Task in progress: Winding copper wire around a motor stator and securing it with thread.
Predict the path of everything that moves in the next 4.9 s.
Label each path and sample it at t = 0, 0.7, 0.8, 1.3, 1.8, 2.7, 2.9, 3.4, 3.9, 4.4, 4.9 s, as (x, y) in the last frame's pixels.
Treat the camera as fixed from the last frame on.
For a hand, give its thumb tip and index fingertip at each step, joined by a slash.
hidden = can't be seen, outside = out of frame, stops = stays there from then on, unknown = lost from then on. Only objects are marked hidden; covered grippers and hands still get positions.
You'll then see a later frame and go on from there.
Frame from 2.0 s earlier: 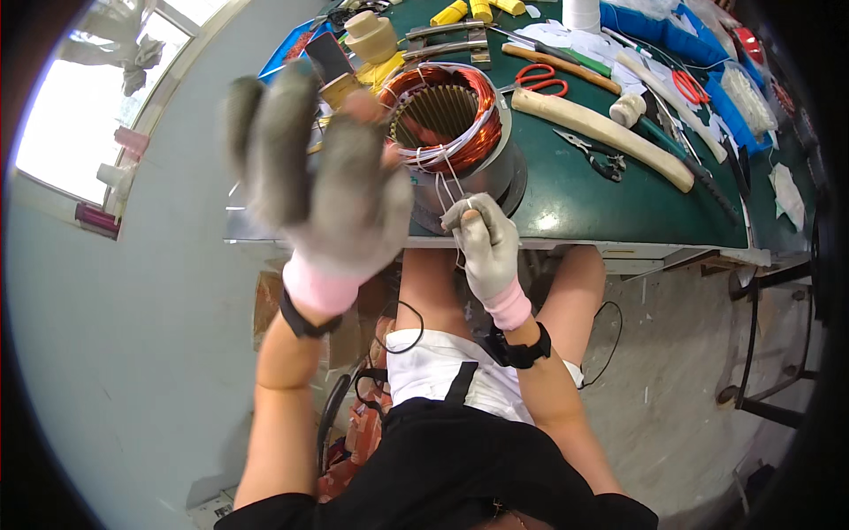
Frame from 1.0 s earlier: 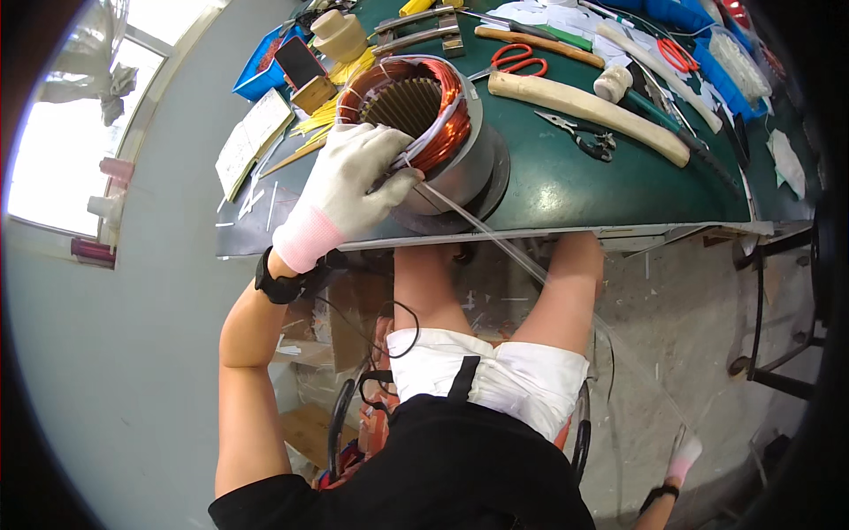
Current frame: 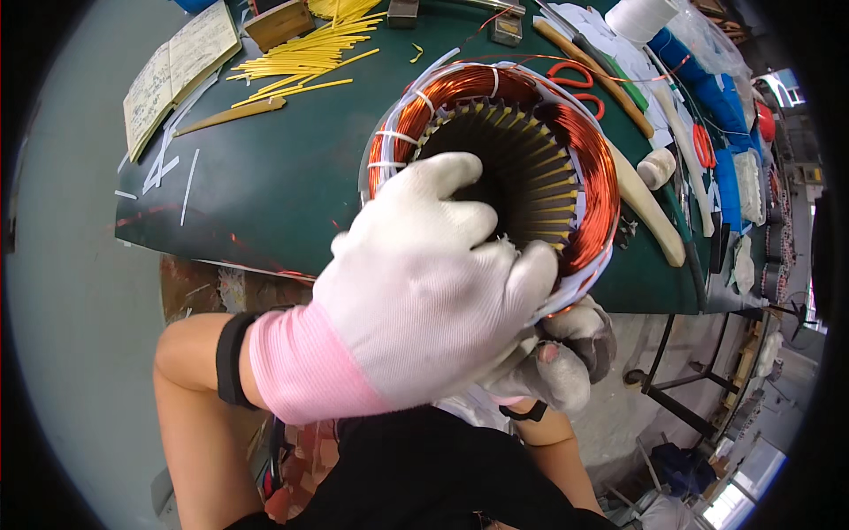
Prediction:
motor stator with copper windings: (494, 185) (495, 196) (493, 188) (519, 205) (505, 211) (488, 188) (492, 202) (514, 202) (518, 219) (494, 180) (504, 190)
white binding thread: hidden hidden hidden (583, 252) (534, 230) (446, 425) (569, 341) (512, 308) (488, 275) (461, 334) (465, 344)
metal lacing needle: (553, 330) (556, 339) (513, 237) hidden hidden hidden hidden hidden hidden hidden (528, 275)
left hand: (492, 314)/(524, 260) (488, 307)/(542, 243) (480, 314)/(526, 258) (496, 277)/(551, 221) (471, 269)/(499, 236) (506, 272)/(508, 239) (508, 255)/(511, 221) (497, 279)/(512, 251) (465, 249)/(510, 213) (487, 257)/(524, 228) (455, 253)/(500, 198)
right hand: (483, 350)/(513, 327) (545, 350)/(558, 348) (525, 328)/(553, 310) (616, 283)/(615, 256) (618, 418)/(631, 410) (577, 250)/(500, 229) (575, 386)/(550, 361) (526, 317)/(488, 305) (573, 413)/(576, 414) (507, 94)/(515, 25) (519, 280)/(551, 263)

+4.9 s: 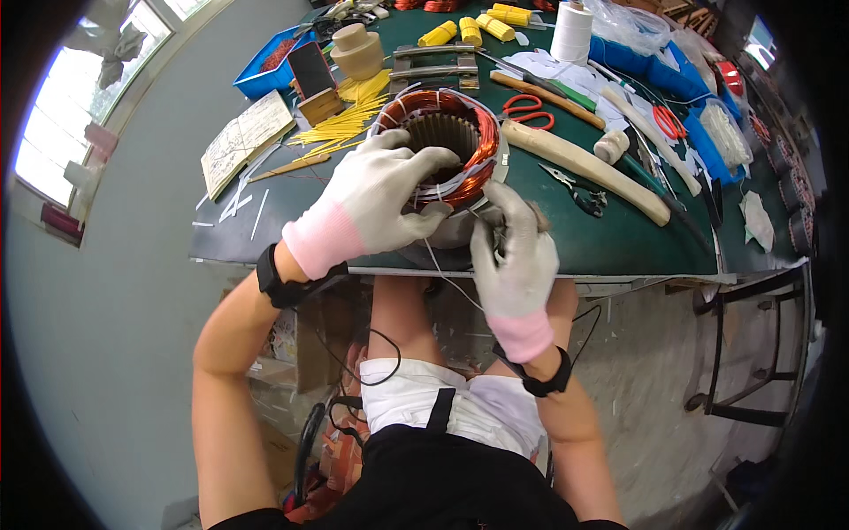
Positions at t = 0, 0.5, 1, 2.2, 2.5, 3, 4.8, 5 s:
motor stator with copper windings: (438, 154) (436, 151) (448, 157) (437, 158) (436, 158) (428, 159) (420, 156) (420, 157)
white binding thread: (444, 276) (424, 265) (485, 255) (545, 304) (478, 287) (448, 269) (487, 217) (490, 219)
metal lacing needle: (478, 212) hidden hidden hidden (495, 212) hidden hidden hidden
left hand: (427, 209)/(446, 167) (420, 217)/(440, 163) (449, 209)/(455, 180) (442, 216)/(452, 187) (447, 206)/(459, 174) (445, 215)/(439, 195) (419, 196)/(435, 174) (430, 198)/(442, 182)
right hand: (481, 227)/(481, 190) (465, 228)/(449, 196) (522, 236)/(523, 205) (639, 395)/(642, 390) (513, 198)/(508, 193) (528, 195)/(506, 208) (492, 172)/(493, 166) (486, 163)/(481, 151)

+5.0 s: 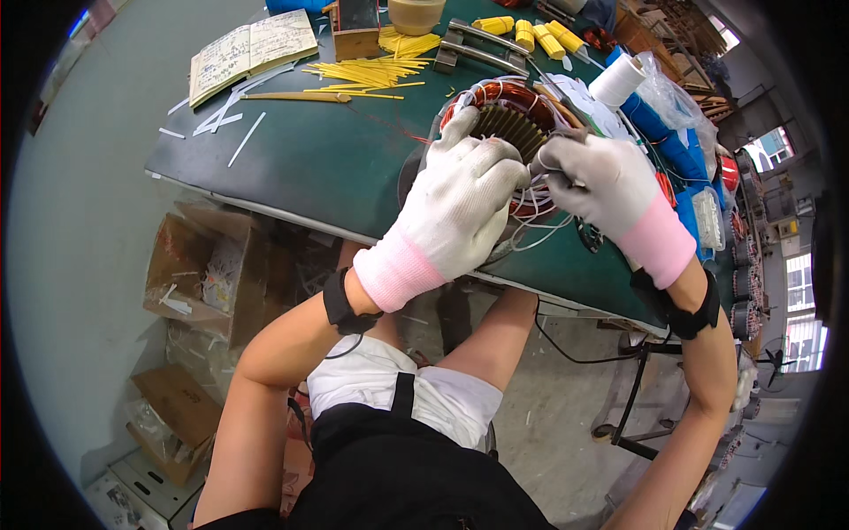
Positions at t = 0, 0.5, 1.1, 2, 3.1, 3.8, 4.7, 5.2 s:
white binding thread: (537, 232) (556, 234) (557, 264) (523, 227) (456, 312) (473, 286) (538, 251) (494, 253)
metal lacing needle: hidden hidden hidden (578, 234) (546, 426) hidden hidden hidden
left hand: (492, 193)/(518, 183) (503, 215)/(518, 196) (495, 203)/(514, 180) (496, 203)/(525, 175) (478, 195)/(487, 175) (481, 200)/(504, 162) (479, 196)/(497, 170) (480, 201)/(510, 169)
right hand: (552, 179)/(553, 168) (656, 194)/(625, 231) (608, 320)/(594, 294) (561, 228)/(554, 243) (537, 448)/(540, 448) (517, 220)/(545, 199) (628, 377)/(643, 365) (536, 229)/(548, 223)

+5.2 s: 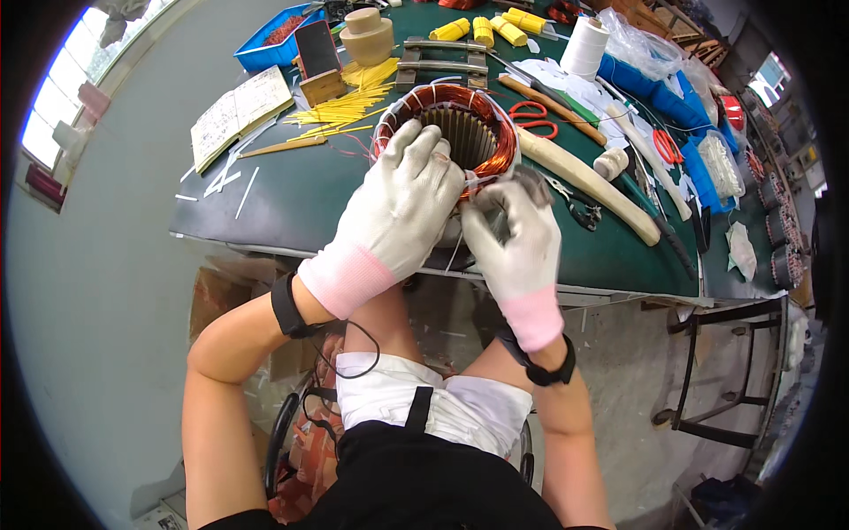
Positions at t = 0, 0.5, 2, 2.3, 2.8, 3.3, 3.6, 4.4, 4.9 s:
motor stator with copper windings: (446, 148) (428, 153) (436, 157) (438, 153) (449, 156) (453, 169) (451, 147) (451, 163) (443, 159)
white binding thread: (454, 252) (444, 228) (506, 280) (478, 284) (508, 302) (476, 263) (458, 304) (456, 247) (494, 277)
metal lacing needle: hidden hidden hidden hidden hidden (500, 232) (449, 182) hidden hidden
white-headed mallet with green handle: (634, 189) (634, 189) (621, 170) (588, 153) (630, 209) (645, 167) stops
left hand: (434, 205)/(449, 168) (441, 208)/(438, 187) (456, 210)/(455, 185) (458, 209)/(457, 184) (442, 203)/(444, 177) (436, 180)/(433, 157) (438, 189)/(446, 156) (451, 198)/(450, 92) (433, 201)/(445, 170)
right hand: (491, 219)/(505, 210) (508, 195)/(474, 203) (618, 197)/(619, 175) (580, 176)/(575, 160) (625, 211)/(625, 210) (517, 257)/(517, 233) (476, 203)/(477, 160) (480, 136)/(449, 122) (580, 243)/(564, 236)

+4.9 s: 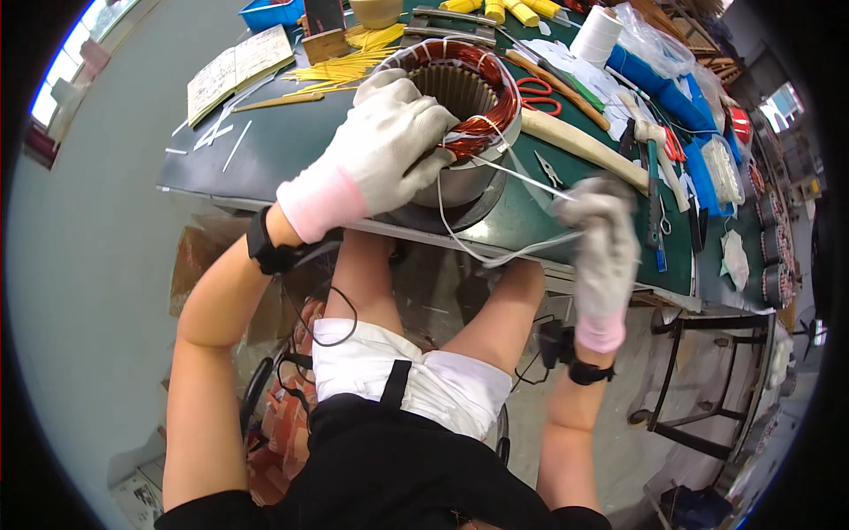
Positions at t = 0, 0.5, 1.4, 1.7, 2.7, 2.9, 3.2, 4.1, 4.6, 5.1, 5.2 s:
motor stator with copper windings: (447, 117) (442, 115) (446, 115) (452, 106) (447, 111) (443, 115) (448, 115) (441, 112) (451, 106) (448, 134) (448, 132)
white binding thread: (491, 245) (459, 259) (412, 256) (437, 243) (426, 228) (441, 218) (428, 216) (526, 194) (492, 166) (477, 107) (464, 106)
metal lacing needle: hidden hidden hidden hidden (475, 160) hidden hidden hidden hidden (505, 97) (485, 98)
left hand: (433, 159)/(448, 127) (433, 163)/(439, 136) (452, 172)/(440, 157) (462, 158)/(464, 132) (432, 157)/(457, 115) (448, 141)/(449, 64) (432, 151)/(443, 81) (434, 153)/(441, 129) (458, 173)/(464, 150) (454, 196)/(455, 174) (454, 199)/(456, 168)
right hand: (586, 217)/(568, 210) (585, 258)/(582, 246) (490, 204)/(466, 203) (495, 197)/(468, 193) (480, 170)/(489, 124) (525, 78)/(515, 45) (509, 28)/(499, 2) (618, 329)/(619, 310) (488, 188)/(496, 173) (493, 110)/(466, 119) (485, 107)/(458, 118)

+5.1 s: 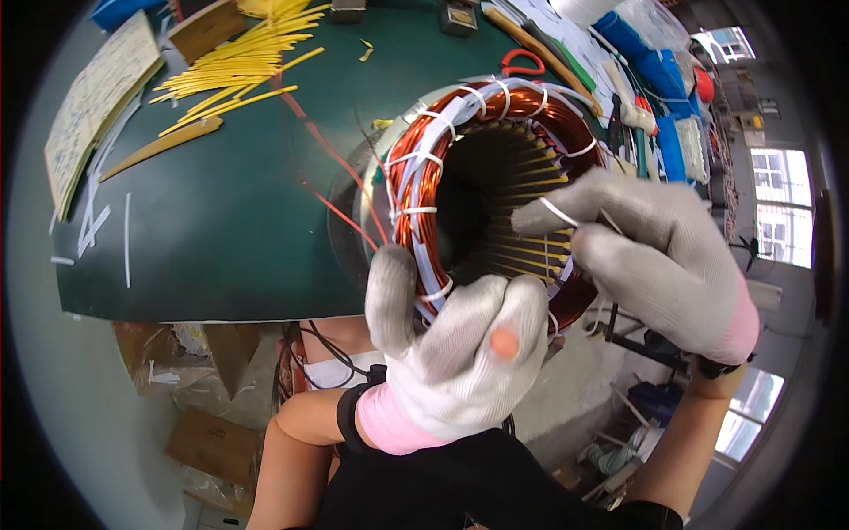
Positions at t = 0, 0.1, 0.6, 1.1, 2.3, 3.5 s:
motor stator with copper windings: (480, 212) (478, 207) (490, 217) (504, 204) (502, 205) (492, 191)
white binding thread: (557, 212) (537, 209) (636, 334) (551, 339) (449, 265) (476, 348)
metal lacing needle: (610, 221) (580, 211) (609, 276) (625, 326) hidden (541, 277)
left hand: (509, 322)/(523, 316) (510, 329)/(528, 315) (516, 355)/(526, 339) (484, 314)/(522, 281) (460, 269)/(477, 250) (453, 263)/(509, 208)
right hand: (592, 241)/(533, 223) (586, 239)/(526, 228) (708, 360)/(676, 372) (621, 319)/(601, 345) (544, 347)/(543, 345) (539, 272)/(600, 253)

